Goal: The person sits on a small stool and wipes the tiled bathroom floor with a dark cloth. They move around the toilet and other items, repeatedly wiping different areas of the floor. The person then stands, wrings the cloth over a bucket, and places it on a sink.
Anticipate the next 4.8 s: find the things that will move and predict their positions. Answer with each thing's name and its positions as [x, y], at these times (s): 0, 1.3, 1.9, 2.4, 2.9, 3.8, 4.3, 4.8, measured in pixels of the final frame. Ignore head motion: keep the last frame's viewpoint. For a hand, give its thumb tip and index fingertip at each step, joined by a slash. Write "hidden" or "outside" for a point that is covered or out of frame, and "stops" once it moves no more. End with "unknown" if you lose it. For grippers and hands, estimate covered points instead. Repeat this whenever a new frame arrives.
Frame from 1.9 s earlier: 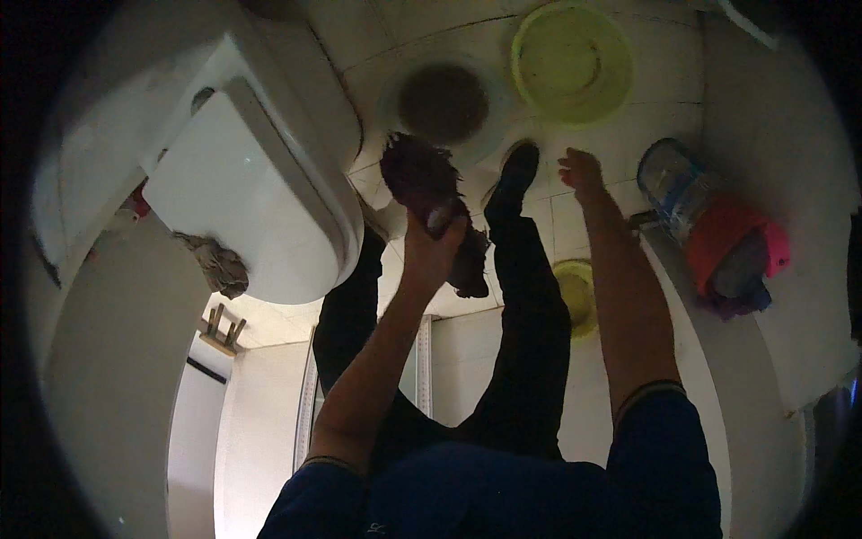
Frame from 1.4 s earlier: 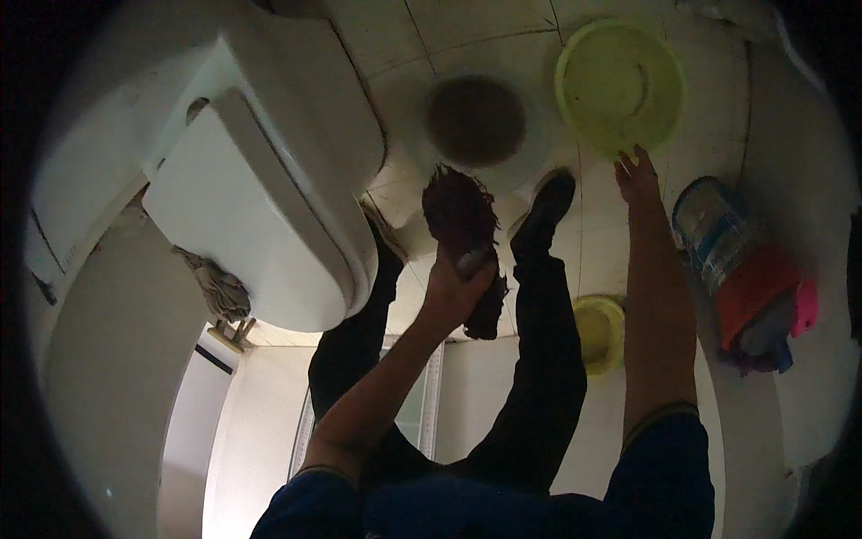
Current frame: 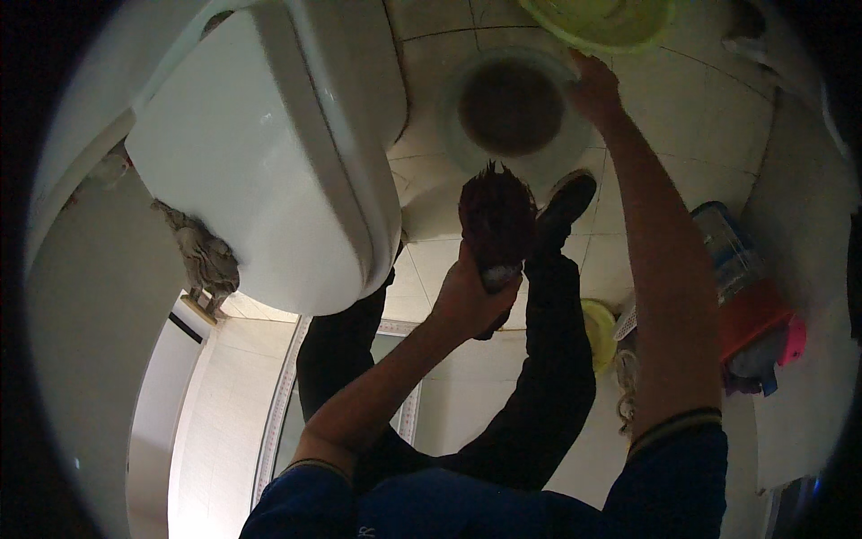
dark maroon cloth: [497, 232] hidden outside [497, 490] [480, 481] outside outside outside
translucent plastic basin: [515, 116] [500, 99] stops

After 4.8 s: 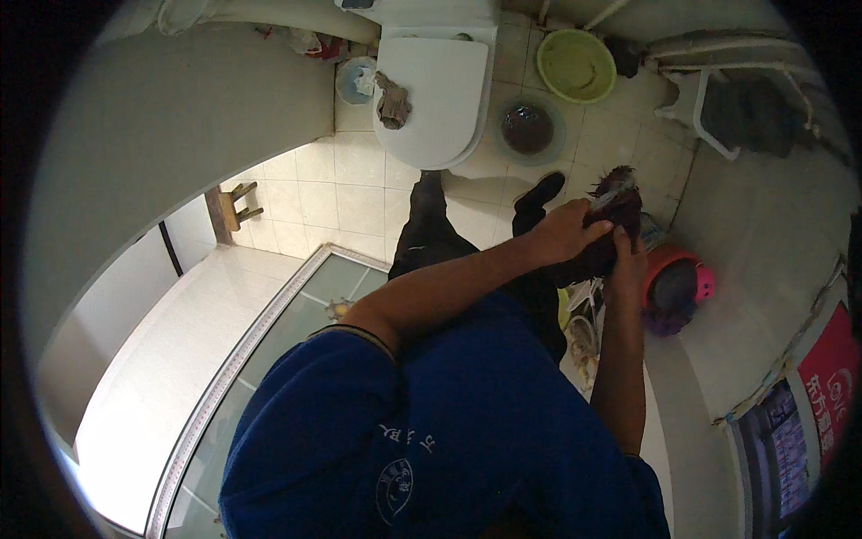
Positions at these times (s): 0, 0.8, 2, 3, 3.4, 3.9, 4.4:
dark maroon cloth: [610, 220] [595, 229] [432, 209] [269, 236] [242, 240] [213, 241] [169, 244]
left hand: [607, 228]/[586, 216] [595, 201]/[601, 206] [414, 173]/[441, 168] [246, 214]/[267, 204] [218, 225]/[236, 216] [201, 234]/[212, 223] [163, 239]/[172, 230]
right hand: [621, 227]/[618, 221] [607, 236]/[604, 219] [450, 147]/[438, 162] [268, 186]/[271, 192] [233, 199]/[244, 205] [207, 214]/[217, 221] [163, 214]/[172, 202]

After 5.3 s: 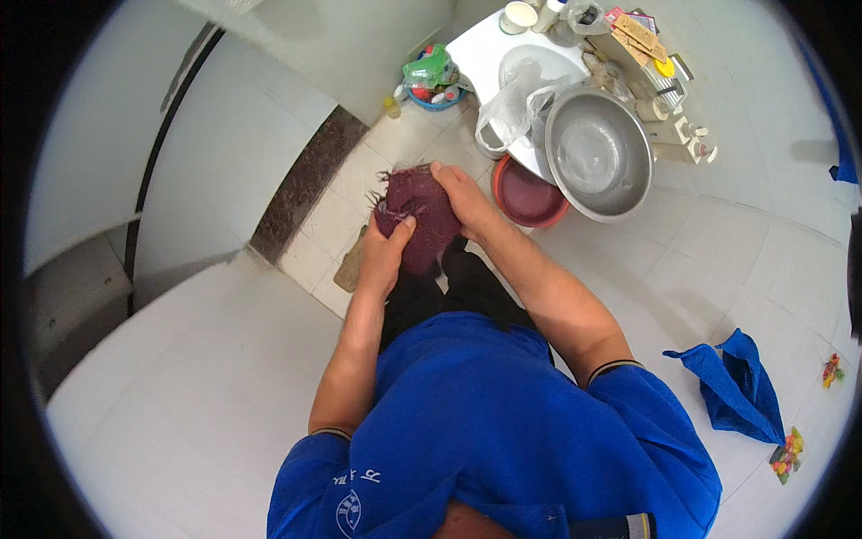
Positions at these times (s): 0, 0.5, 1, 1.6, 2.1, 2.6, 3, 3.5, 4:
dark maroon cloth: [419, 216] [456, 64] [480, 56] stops
left hand: [410, 217]/[402, 201] [450, 71]/[450, 60] [475, 58]/[471, 40] [462, 65]/[479, 49] [429, 81]/[450, 67] [419, 174]/[434, 171] [412, 241]/[424, 232] [418, 298]/[429, 287] [500, 397]/[510, 393]
right hand: [435, 164]/[425, 177] [475, 61]/[498, 61] [468, 69]/[496, 58] [435, 131]/[448, 119] [445, 227]/[449, 227] [414, 284]/[418, 279] [417, 346]/[415, 343] [429, 407]/[430, 404] [459, 482]/[461, 480]

